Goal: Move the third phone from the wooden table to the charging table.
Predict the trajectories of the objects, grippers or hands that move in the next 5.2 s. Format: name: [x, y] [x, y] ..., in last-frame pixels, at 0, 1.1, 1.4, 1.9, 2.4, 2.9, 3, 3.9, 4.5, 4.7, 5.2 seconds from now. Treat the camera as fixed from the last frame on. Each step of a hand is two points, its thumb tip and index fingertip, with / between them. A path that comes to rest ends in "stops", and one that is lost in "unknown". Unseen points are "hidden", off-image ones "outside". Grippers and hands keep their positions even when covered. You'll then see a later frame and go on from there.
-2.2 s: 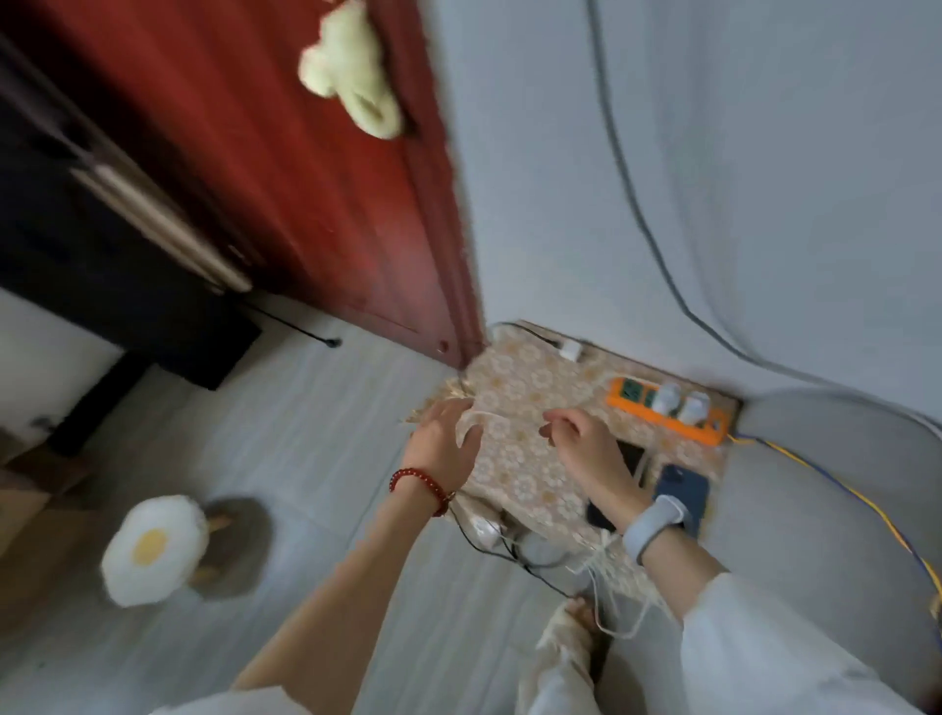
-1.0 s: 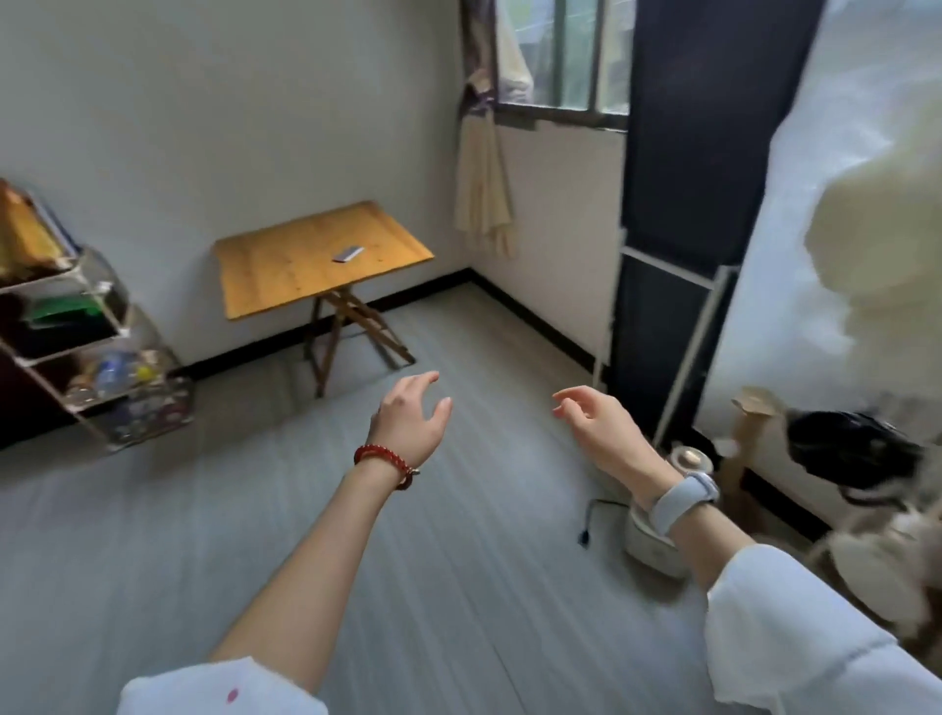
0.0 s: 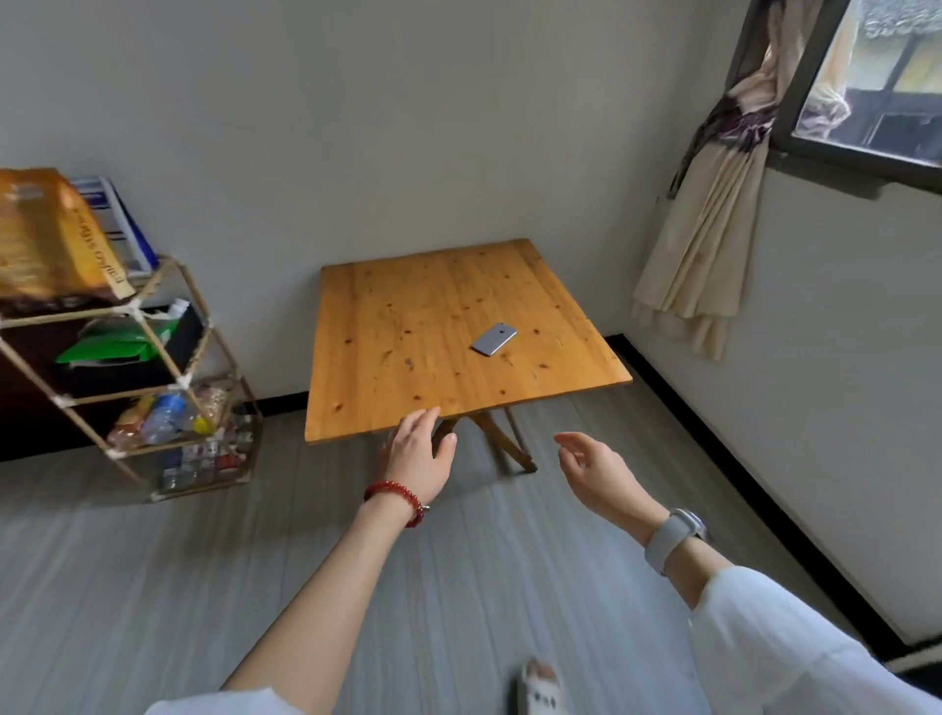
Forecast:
silver iPhone: [493, 339] [494, 333] [494, 334] [507, 335] [690, 467] outside outside hidden hidden hidden hidden
left hand: [449, 431]/[436, 406] [452, 352]/[444, 328] [450, 358]/[441, 327] [467, 338]/[463, 330] [656, 425]/[670, 411] outside outside unknown
right hand: [562, 446]/[552, 434] [476, 336]/[506, 344] [477, 340]/[507, 342] [514, 338]/[518, 341] [697, 481]/[700, 480] outside outside unknown

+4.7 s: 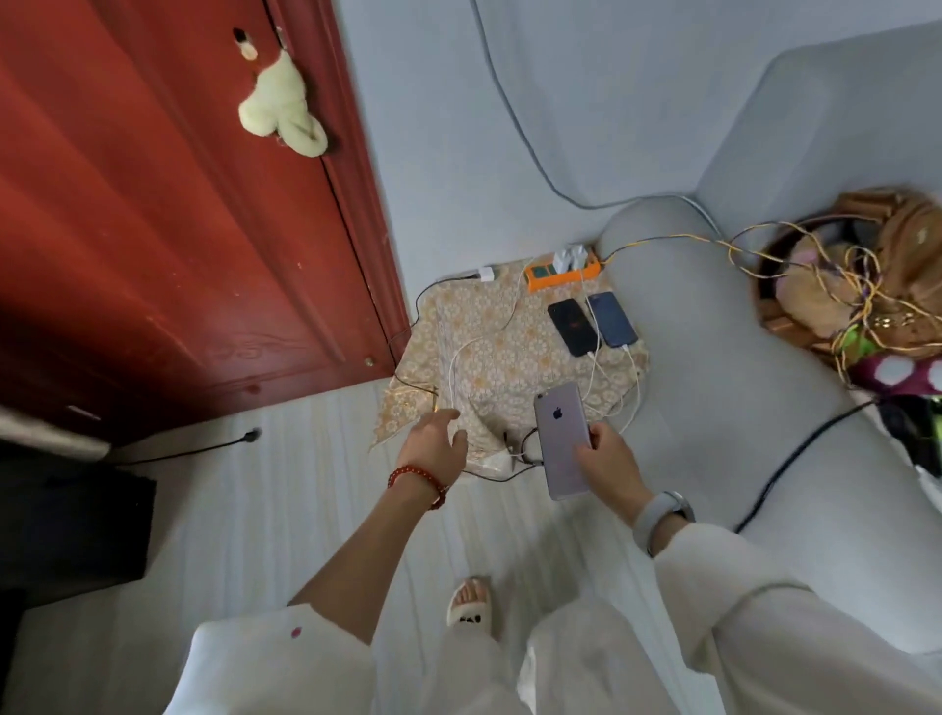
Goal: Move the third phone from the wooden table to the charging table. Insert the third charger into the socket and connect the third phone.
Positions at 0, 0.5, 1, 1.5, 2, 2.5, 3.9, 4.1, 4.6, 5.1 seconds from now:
silver iPhone: [564, 439] [555, 337] [540, 345] stops
white charger plug: [486, 274] [486, 274] [486, 274] [486, 274] [492, 284] [519, 281] [547, 260] stops
black multi-head charging cable: [419, 296] [419, 296] [419, 296] [419, 296] [436, 313] [451, 295] [472, 293] [474, 293] [470, 292] [470, 286]
left hand: [460, 431]/[454, 412] [509, 356]/[492, 340] [519, 371]/[508, 348] [470, 302]/[466, 282] [475, 293]/[473, 297] [493, 284]/[493, 286] [508, 256]/[507, 257] [512, 255]/[510, 259] [510, 255]/[508, 260] [510, 246]/[507, 253]
right hand: [579, 445]/[575, 443] [567, 333]/[565, 334] [556, 338]/[550, 337] [533, 344]/[520, 317] [532, 338]/[521, 322] [515, 284]/[503, 276] [549, 264]/[536, 255] [549, 268]/[541, 260] [551, 264]/[539, 256] [546, 263]/[536, 251]

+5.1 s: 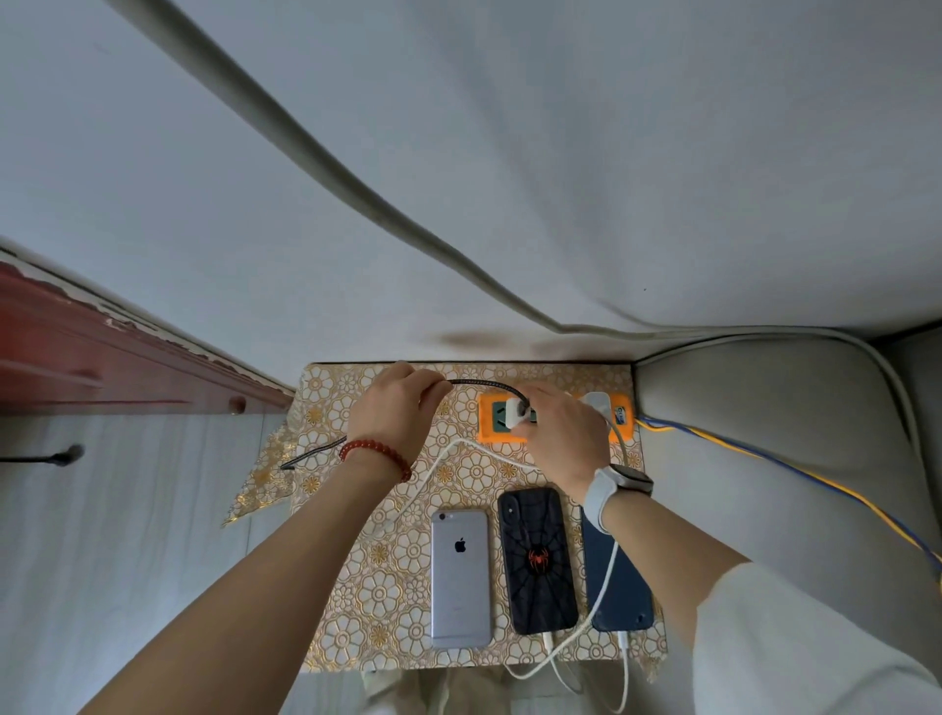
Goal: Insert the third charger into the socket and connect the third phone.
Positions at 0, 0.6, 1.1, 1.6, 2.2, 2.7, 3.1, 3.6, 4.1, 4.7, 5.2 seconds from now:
black multi-head charging cable: [336, 444] [335, 438] [331, 441] [311, 444] [365, 444] [349, 589] [309, 610] [102, 637] [144, 640] [101, 639] [31, 711]
left hand: [443, 377]/[441, 379] [442, 378]/[436, 382] [442, 394]/[436, 392] [417, 399]/[419, 395] [370, 452]/[374, 459] [368, 463]/[382, 468] [277, 653]/[291, 658] [99, 594]/[96, 615] [159, 603]/[190, 600] [145, 626]/[172, 622] [67, 650]/[86, 653]
right hand: [519, 418]/[508, 380] [517, 411]/[509, 396] [538, 412]/[525, 402] [534, 417]/[512, 388] [489, 452]/[487, 409] [311, 607]/[296, 610] [390, 565]/[367, 564] outside outside outside outside

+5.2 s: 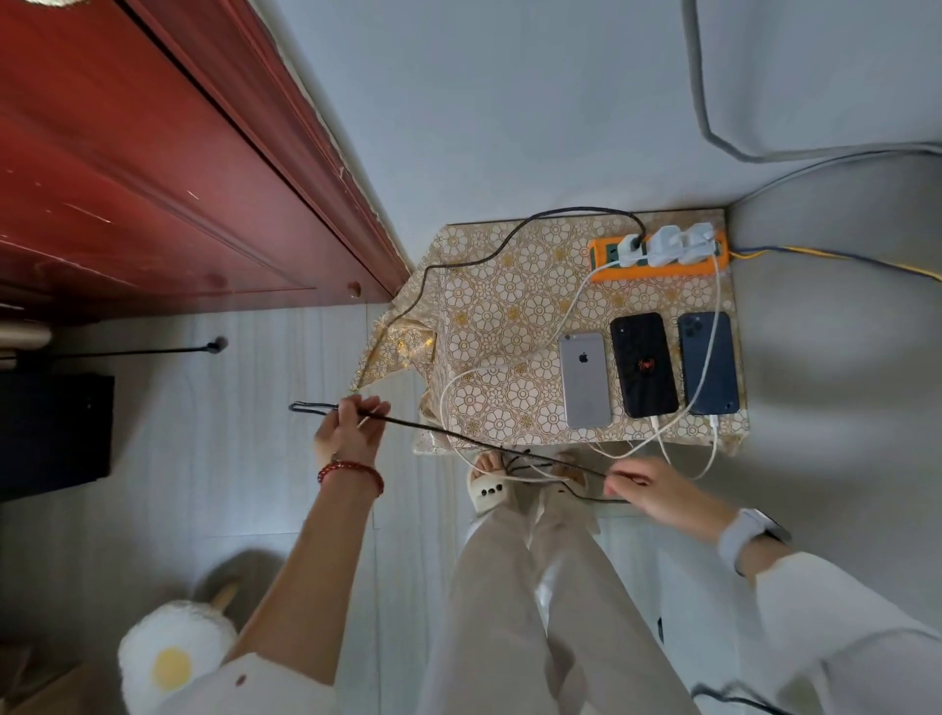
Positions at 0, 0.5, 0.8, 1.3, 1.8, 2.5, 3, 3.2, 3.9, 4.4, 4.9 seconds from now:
black multi-head charging cable: [361, 413] [409, 410] [437, 364] [410, 397] [430, 407] [397, 393] [434, 375] [437, 378] [454, 270] [466, 270] [471, 269]
left hand: [348, 401]/[365, 399] [410, 398]/[419, 400] [460, 390]/[473, 391] [420, 416]/[442, 412] [417, 432]/[431, 431] [448, 465]/[446, 459] [466, 444]/[471, 440] [486, 443]/[491, 440] [566, 412]/[560, 393] [573, 385]/[573, 384] [585, 389]/[583, 387]
right hand: [603, 478]/[604, 500] [583, 471]/[595, 490] [565, 454]/[559, 474] [592, 460]/[602, 470] [640, 388]/[636, 388] [584, 391]/[580, 389] [573, 470]/[567, 479] [609, 506]/[605, 508] [613, 393]/[598, 408] [620, 429]/[609, 445] [612, 421]/[608, 449]

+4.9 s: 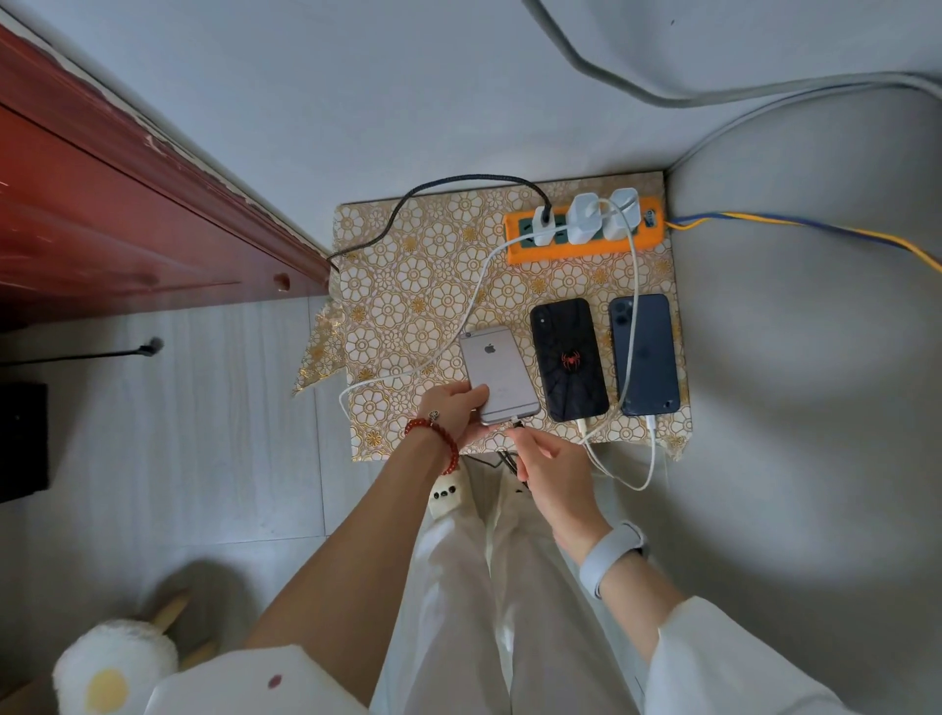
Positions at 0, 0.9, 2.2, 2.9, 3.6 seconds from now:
silver iPhone: [499, 374] [513, 375] [506, 374] [511, 376] [514, 361]
left hand: [490, 393]/[492, 389] [496, 396]/[494, 394] [497, 393]/[497, 395] [498, 403]/[501, 398] [512, 404]/[486, 374]
right hand: [515, 432]/[511, 465] [523, 431]/[535, 468] [522, 429]/[530, 463] [523, 439]/[516, 470] [538, 434]/[534, 382]

